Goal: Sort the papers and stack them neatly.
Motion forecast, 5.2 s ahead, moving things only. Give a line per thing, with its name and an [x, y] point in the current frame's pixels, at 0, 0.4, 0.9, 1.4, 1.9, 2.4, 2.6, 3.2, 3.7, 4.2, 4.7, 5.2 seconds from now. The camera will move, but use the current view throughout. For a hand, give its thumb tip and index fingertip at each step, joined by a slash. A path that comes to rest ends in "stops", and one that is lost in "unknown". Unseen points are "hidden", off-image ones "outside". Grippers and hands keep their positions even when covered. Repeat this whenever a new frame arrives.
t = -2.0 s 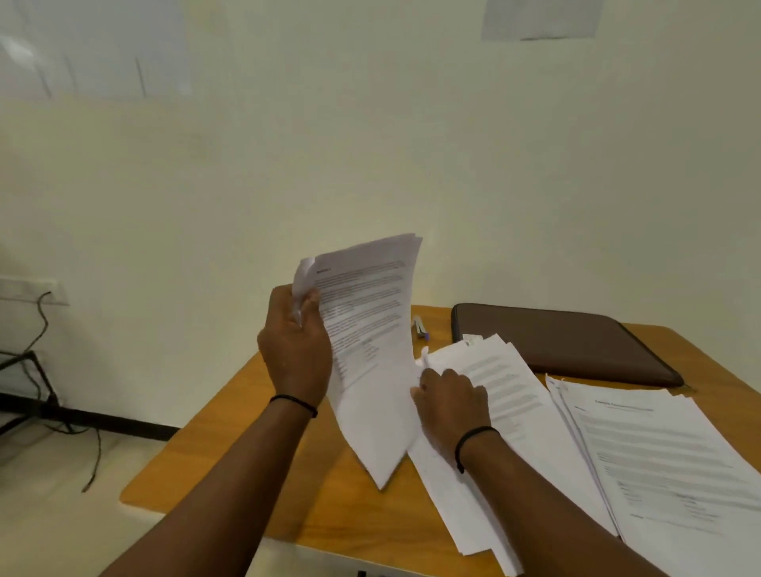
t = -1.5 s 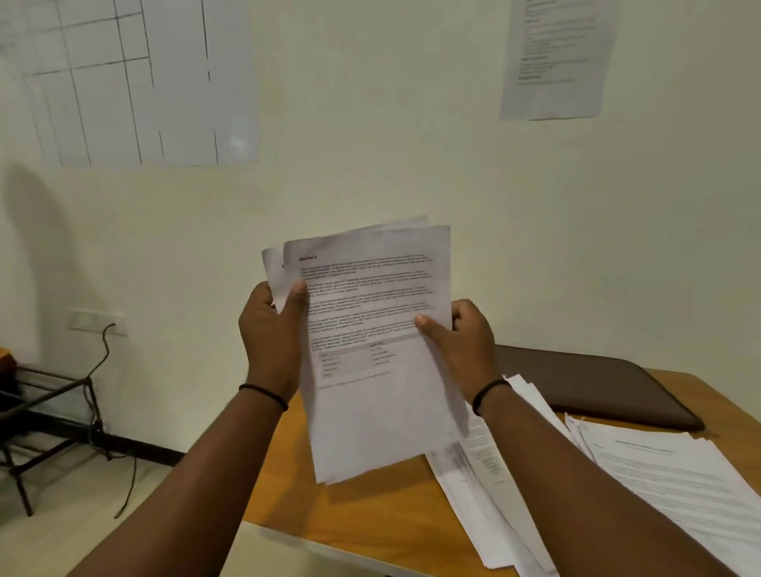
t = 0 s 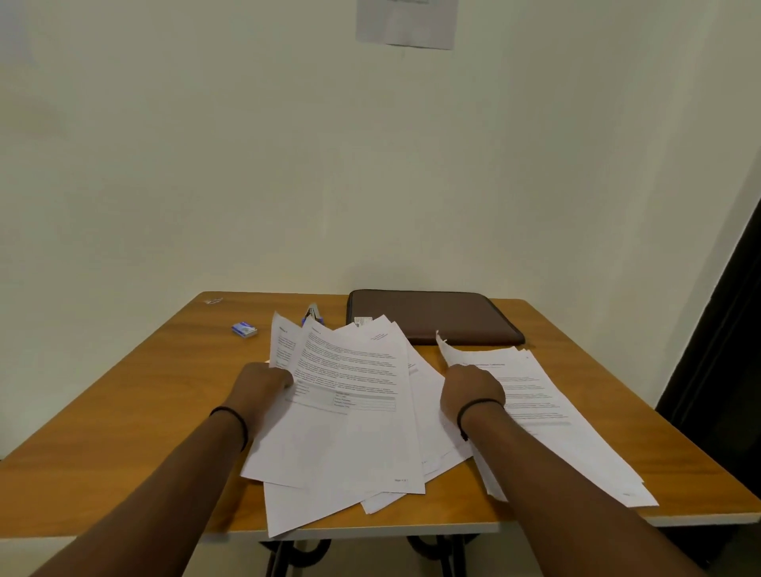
neat stack of printed papers: [537, 414] [391, 316] [354, 421] [359, 386] [375, 338] [431, 326] [478, 311] [525, 408] stops
loose pile of printed papers: [428, 416] [428, 416] [428, 416] [428, 416] [428, 416] [428, 416] [428, 416] [428, 416] [356, 383] [289, 349] [274, 336] [291, 328]
small bunch of printed sheets: [339, 410] [348, 402] [281, 407] [258, 397] hidden hidden hidden hidden hidden hidden hidden hidden
left hand: [287, 384]/[289, 383] [309, 371]/[314, 353] [302, 385]/[309, 367] [254, 326]/[282, 329] [331, 280]/[337, 280] [407, 324]/[402, 307] [456, 308]/[454, 300] [424, 354]/[416, 374] [300, 355]/[273, 366] [305, 359]/[314, 351] [307, 363]/[308, 346] [309, 360]/[308, 340]
right hand: [453, 387]/[459, 381] [399, 326]/[391, 318] [339, 342]/[332, 367] [396, 336]/[396, 333] [421, 289]/[424, 280] [469, 328]/[474, 313] [513, 305]/[526, 299] [531, 379]/[524, 384] [368, 372]/[381, 382] [311, 377]/[333, 361] [331, 358]/[335, 366] [330, 357]/[329, 353]

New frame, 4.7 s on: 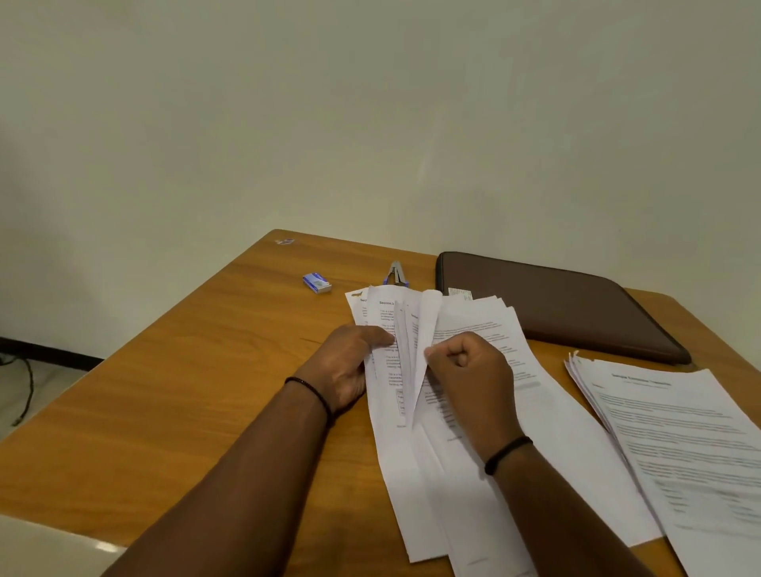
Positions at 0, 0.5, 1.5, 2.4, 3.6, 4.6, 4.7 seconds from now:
loose pile of printed papers: [487, 422] [519, 425] [521, 433] [528, 431] [529, 438] [540, 436] [544, 437]
right hand: [432, 348]/[436, 360] [430, 347]/[429, 340] [433, 335]/[447, 335] [460, 345]/[461, 314] [427, 344]/[437, 361] [444, 335]/[450, 364] [439, 335]/[445, 359]

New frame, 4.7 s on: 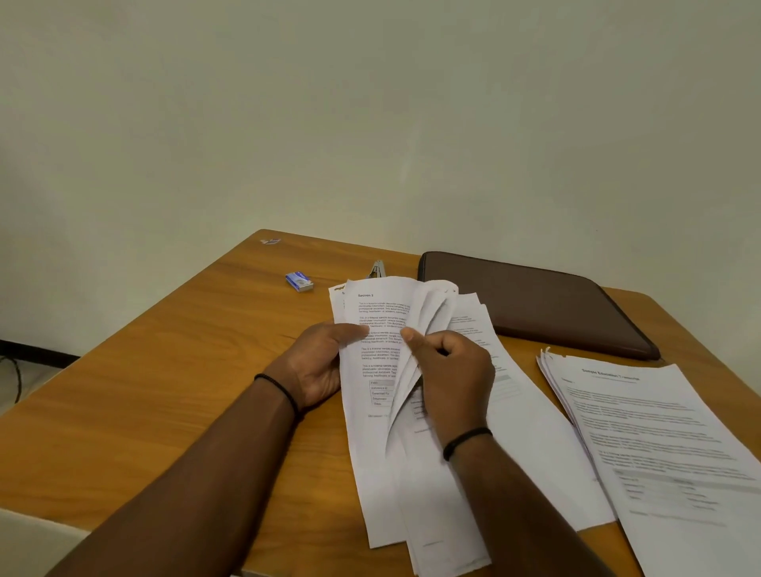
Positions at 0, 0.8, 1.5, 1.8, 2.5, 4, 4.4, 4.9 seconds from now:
left hand: [371, 338]/[380, 320] [365, 316]/[382, 313] [382, 323]/[392, 307] [382, 316]/[392, 309] [378, 314]/[393, 309] [385, 330]/[397, 318] [386, 330]/[399, 321] [393, 350]/[403, 319]
right hand: [408, 329]/[415, 353] [385, 333]/[413, 324] [392, 328]/[397, 331] [404, 328]/[406, 338] [428, 336]/[453, 299] [423, 331]/[427, 341] [432, 331]/[445, 304] [405, 318]/[428, 317]

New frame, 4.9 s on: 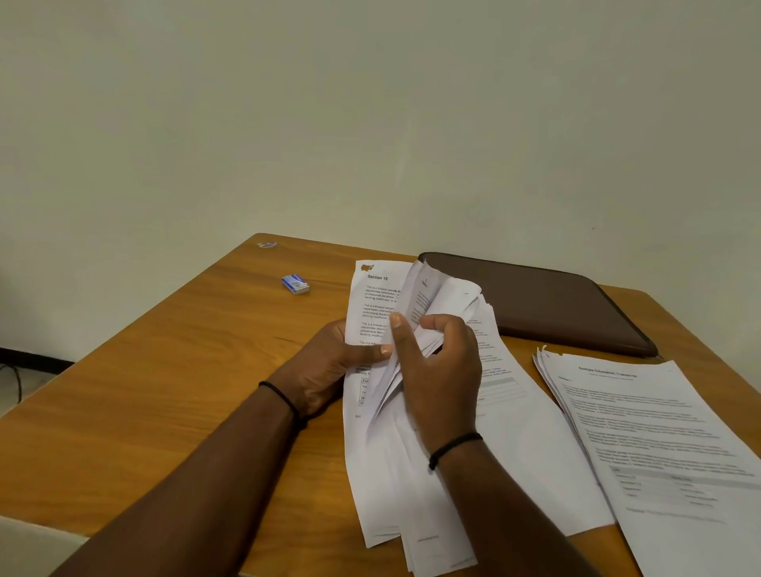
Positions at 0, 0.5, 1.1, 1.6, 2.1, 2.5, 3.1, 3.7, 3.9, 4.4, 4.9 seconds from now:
neat stack of printed papers: [654, 445] [654, 445] [654, 445] [654, 445] [654, 445] [681, 463] [482, 424] [502, 360] [555, 285] [584, 307] [616, 446]
loose pile of printed papers: [458, 409] [460, 410] [452, 415] [464, 430] stops
printed sheet: hidden [395, 343] [388, 340] [316, 242] [380, 316] [449, 435] [436, 418] hidden hidden hidden hidden
left hand: [388, 350]/[397, 319] [383, 341]/[379, 304] [378, 331]/[383, 340] [255, 202]/[264, 234] [296, 205]/[285, 258] [386, 329]/[402, 342] [445, 306]/[475, 323] [480, 301]/[484, 284] [594, 233]/[575, 210] [643, 312]/[628, 294] [604, 398]/[612, 419]
right hand: [398, 318]/[422, 317] [438, 324]/[439, 332] [415, 330]/[416, 324] [389, 332]/[401, 310] [525, 361]/[528, 370] [587, 424]/[592, 400] [487, 323]/[474, 346] [604, 330]/[594, 310] [755, 234]/[756, 221] outside outside/[759, 417]

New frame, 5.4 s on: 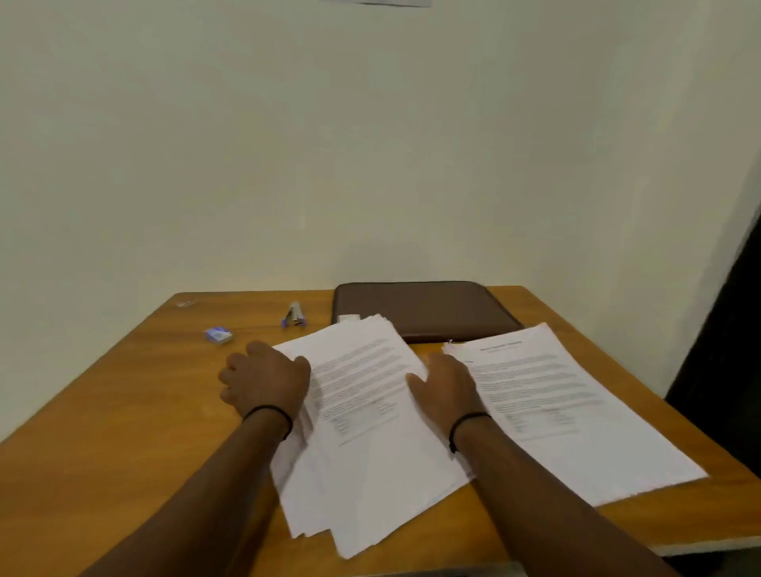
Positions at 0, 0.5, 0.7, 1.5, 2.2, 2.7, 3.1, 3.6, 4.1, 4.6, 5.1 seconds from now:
loose pile of printed papers: [363, 422] [315, 430] [309, 422] [313, 414] [323, 412] [329, 415] [328, 422] [326, 420] [350, 433] [393, 492] [345, 436]
printed sheet with title: hidden hidden hidden hidden hidden hidden hidden [253, 393] [216, 308] [319, 396] [382, 439]
left hand: [296, 359]/[263, 360] [255, 385]/[261, 371] [259, 368]/[263, 349] [249, 346]/[268, 340] [262, 361]/[268, 346] [254, 354]/[244, 344] [259, 353]/[274, 362] [248, 347]/[245, 374] [120, 238]/[134, 253] [213, 306]/[224, 350] [245, 378]/[247, 385]
right hand: [410, 372]/[423, 380] [343, 371]/[375, 368] [300, 355]/[316, 347] [272, 357]/[281, 371] [273, 359]/[278, 349] [281, 370]/[279, 348] [294, 367]/[286, 375] [273, 396]/[280, 361] [316, 410]/[323, 387] [346, 335]/[350, 329] [255, 405]/[301, 384]

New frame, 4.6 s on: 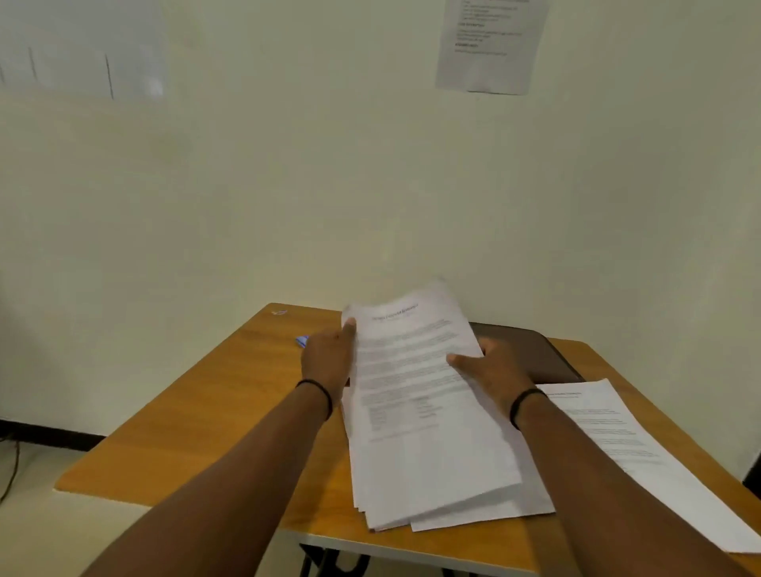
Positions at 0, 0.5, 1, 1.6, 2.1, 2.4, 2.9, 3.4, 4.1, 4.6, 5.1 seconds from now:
loose pile of printed papers: [476, 500] [437, 442] [436, 434] [436, 429] [441, 433] [445, 434] [449, 450] [442, 482] [445, 448] [440, 438] [396, 416]
printed sheet with title: [419, 404] [464, 455] [472, 450] [462, 453] [466, 456] [469, 458] [467, 463] hidden hidden hidden hidden
printed sheet: hidden hidden hidden [387, 393] [383, 409] [384, 398] [351, 314] [421, 343] hidden hidden hidden
left hand: [349, 318]/[350, 353] [351, 381]/[352, 387] [362, 374]/[367, 374] [383, 366]/[371, 339] [396, 374]/[389, 366] [379, 375]/[372, 380] [293, 283]/[293, 299] [386, 273]/[403, 301] [351, 389]/[344, 388] [376, 371]/[379, 378] [296, 348]/[324, 352]
right hand: [447, 358]/[449, 354] [363, 403]/[395, 394] [404, 389]/[400, 365] [403, 381]/[399, 373] [409, 384]/[401, 377] [410, 385]/[402, 379] [415, 397]/[397, 391] [431, 256]/[440, 240] [415, 393]/[409, 388] [399, 381]/[403, 392] [331, 395]/[349, 370]

